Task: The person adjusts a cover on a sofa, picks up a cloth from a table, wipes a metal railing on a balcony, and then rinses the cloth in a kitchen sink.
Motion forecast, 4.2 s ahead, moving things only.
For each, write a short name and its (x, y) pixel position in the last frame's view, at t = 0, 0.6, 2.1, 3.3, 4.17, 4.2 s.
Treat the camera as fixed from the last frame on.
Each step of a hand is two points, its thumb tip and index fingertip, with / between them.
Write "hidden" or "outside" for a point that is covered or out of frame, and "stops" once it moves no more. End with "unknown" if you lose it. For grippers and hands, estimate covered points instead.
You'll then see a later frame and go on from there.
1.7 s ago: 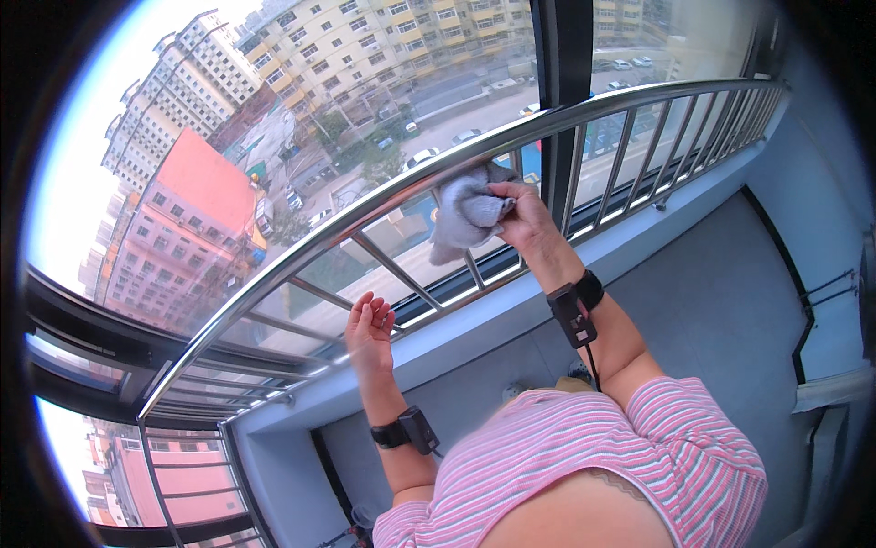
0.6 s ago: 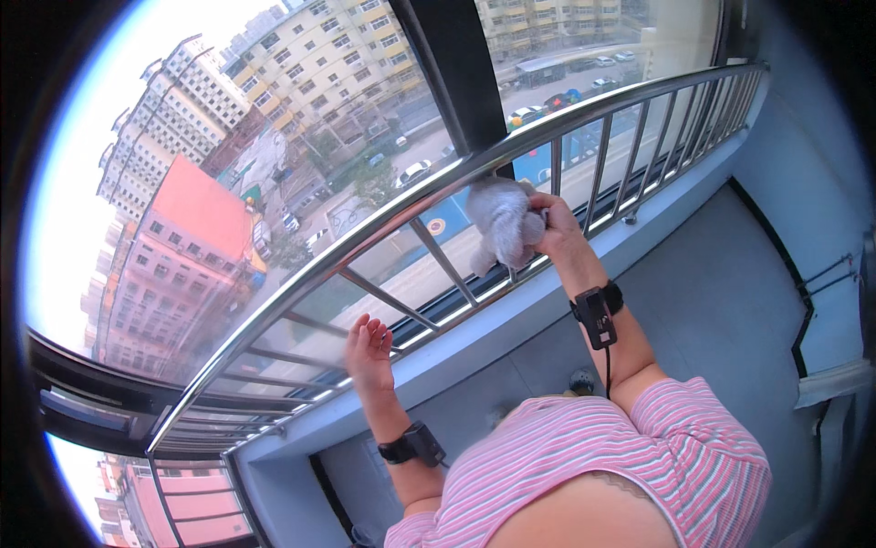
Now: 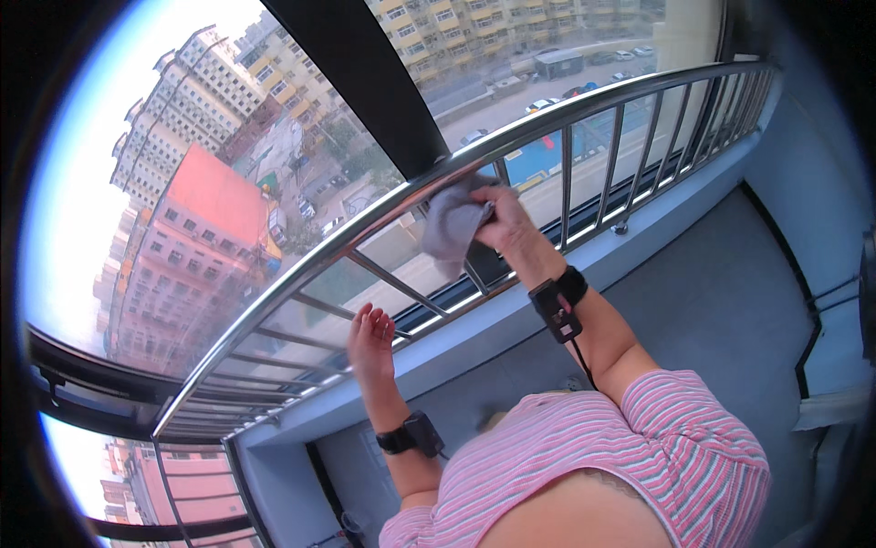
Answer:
gray cleaning cloth: (456, 222) (526, 177) (670, 133) (696, 106) (716, 113) (715, 108)
left hand: (364, 318)/(368, 306) (403, 304)/(408, 291) (632, 156)/(638, 156) (635, 131)/(643, 135) (659, 149)/(664, 150) (656, 151)/(661, 151)
right hand: (474, 191)/(464, 185) (541, 152)/(529, 150) (682, 123)/(673, 117) (703, 91)/(693, 90) (715, 99)/(708, 94) (717, 100)/(711, 94)

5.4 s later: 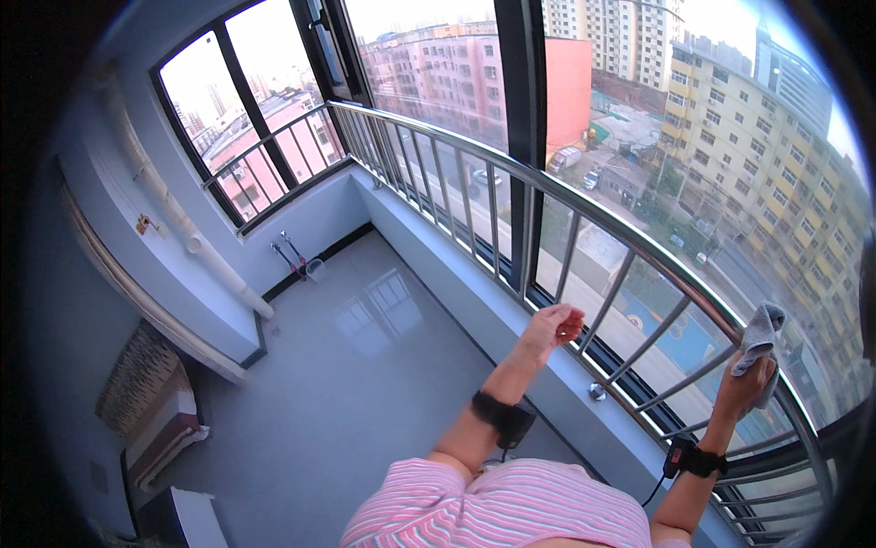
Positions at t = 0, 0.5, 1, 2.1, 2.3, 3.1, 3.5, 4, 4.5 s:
gray cleaning cloth: (760, 342) (798, 402) (752, 362) (360, 498) (328, 500) (283, 547) outside outside outside
left hand: (570, 310)/(580, 317) (571, 361)/(583, 366) (489, 446)/(505, 449) outside outside outside unknown
right hand: (747, 353)/(760, 346) (785, 407)/(794, 407) (737, 369)/(756, 362) (343, 479)/(338, 481) (301, 482)/(302, 485) (259, 541)/outside outside outside outside

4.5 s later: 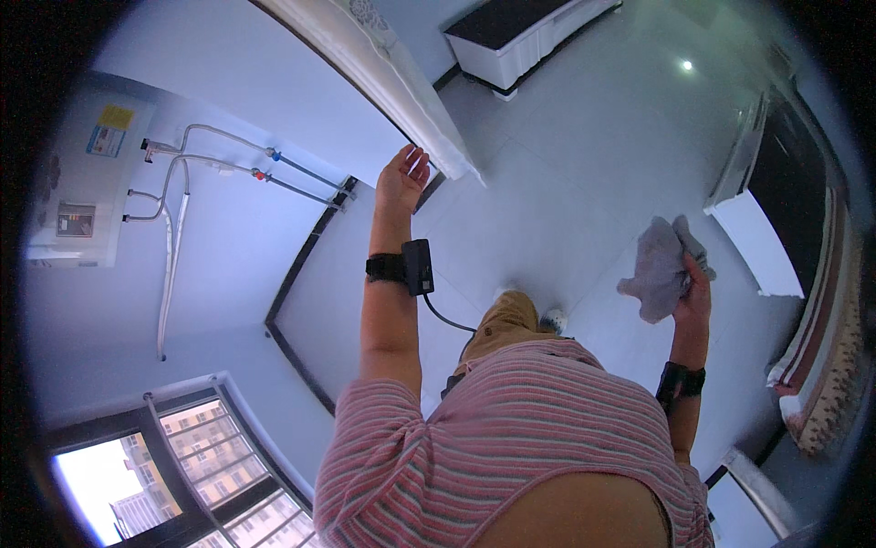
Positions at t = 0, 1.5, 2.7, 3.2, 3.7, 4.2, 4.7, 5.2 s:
gray cleaning cloth: (664, 266) (610, 85) (614, 85) (618, 92) (619, 94) (616, 96) (616, 96) (622, 101)
floral patterned curtain: (387, 75) (351, 54) (357, 64) (381, 77) (382, 77) (389, 76) (386, 76) (360, 73)
left hand: (404, 150)/(412, 148) (375, 79)/(373, 81) (384, 80)/(381, 84) (389, 86)/(367, 90) (400, 82)/(367, 93) (401, 89)/(378, 99) (402, 93)/(400, 98) (381, 100)/(380, 98)
right hand: (689, 254)/(680, 241) (618, 59)/(616, 75) (622, 54)/(622, 71) (629, 67)/(622, 74) (632, 70)/(625, 77) (629, 68)/(622, 77) (629, 70)/(621, 77) (635, 75)/(627, 82)

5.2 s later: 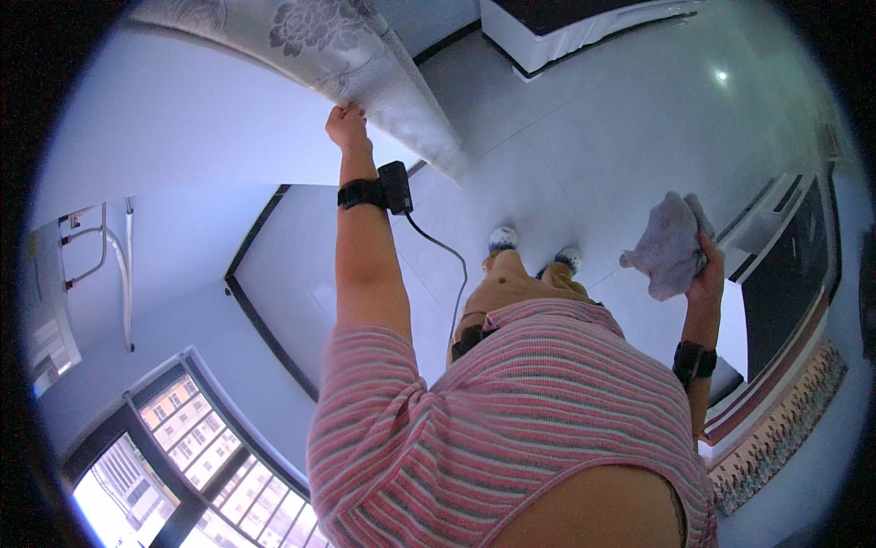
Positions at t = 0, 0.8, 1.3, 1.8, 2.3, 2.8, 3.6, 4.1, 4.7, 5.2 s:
gray cleaning cloth: (669, 245) (665, 245) (665, 244) (666, 222) (667, 148) (670, 84) (612, 45) (589, 15) stops
floral patterned curtain: (335, 58) (342, 48) (344, 42) (346, 34) (295, 33) (299, 16) (317, 65) (345, 65) (336, 85) (353, 69)
left hand: (358, 106)/(357, 103) (373, 99)/(348, 97) (408, 112)/(395, 118) (399, 90)/(377, 88) (319, 82)/(284, 90) (362, 57)/(344, 63) (361, 70)/(297, 110) (353, 84)/(297, 108) (375, 105)/(347, 103) (383, 93)/(343, 100)
right hand: (705, 233)/(690, 217) (702, 232)/(689, 213) (703, 231)/(687, 218) (703, 209)/(689, 192) (709, 125)/(676, 118) (708, 58)/(672, 65) outside/(599, 16) outside stops

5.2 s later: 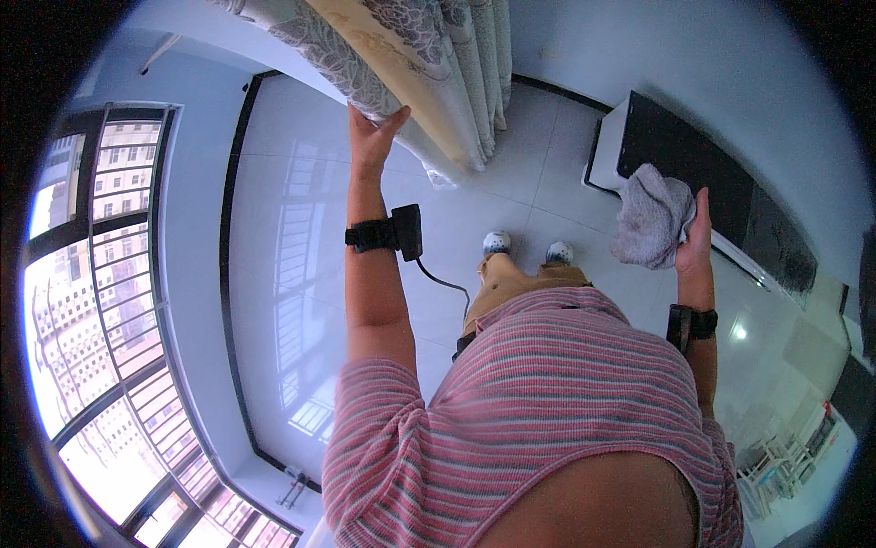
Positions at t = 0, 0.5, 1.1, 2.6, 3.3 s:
gray cleaning cloth: (653, 216) (649, 216) (631, 216) (625, 225) (623, 225)
floral patterned curtain: (411, 68) (422, 42) outside (436, 63) (433, 68)
left hand: (407, 110)/(379, 85) (375, 92)/(365, 77) (407, 88)/(386, 66) (394, 57)/(397, 48) (399, 79)/(395, 67)
right hand: (705, 191)/(668, 186) (708, 187)/(661, 180) (667, 178)/(644, 177) (662, 188)/(641, 189) (660, 188)/(639, 188)

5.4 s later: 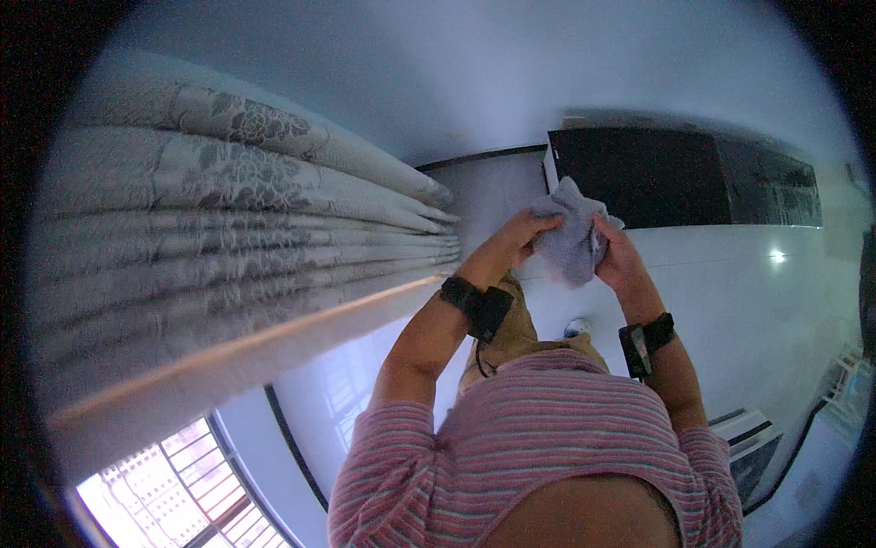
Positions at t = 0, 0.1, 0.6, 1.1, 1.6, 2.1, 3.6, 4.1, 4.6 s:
gray cleaning cloth: (572, 232) (543, 208) (460, 152) (466, 145) (487, 119) (498, 160) hidden hidden hidden
left hand: (562, 213)/(567, 214) (522, 187)/(529, 190) (458, 153)/(455, 145) (461, 148)/(462, 140) (467, 113)/(471, 116) (486, 163)/(484, 157) unknown
right hand: (602, 211)/(586, 208) (581, 196)/(568, 196) (577, 194)/(562, 198) (588, 200)/(574, 199) (594, 204)/(583, 204) (608, 219)/(599, 216) unknown

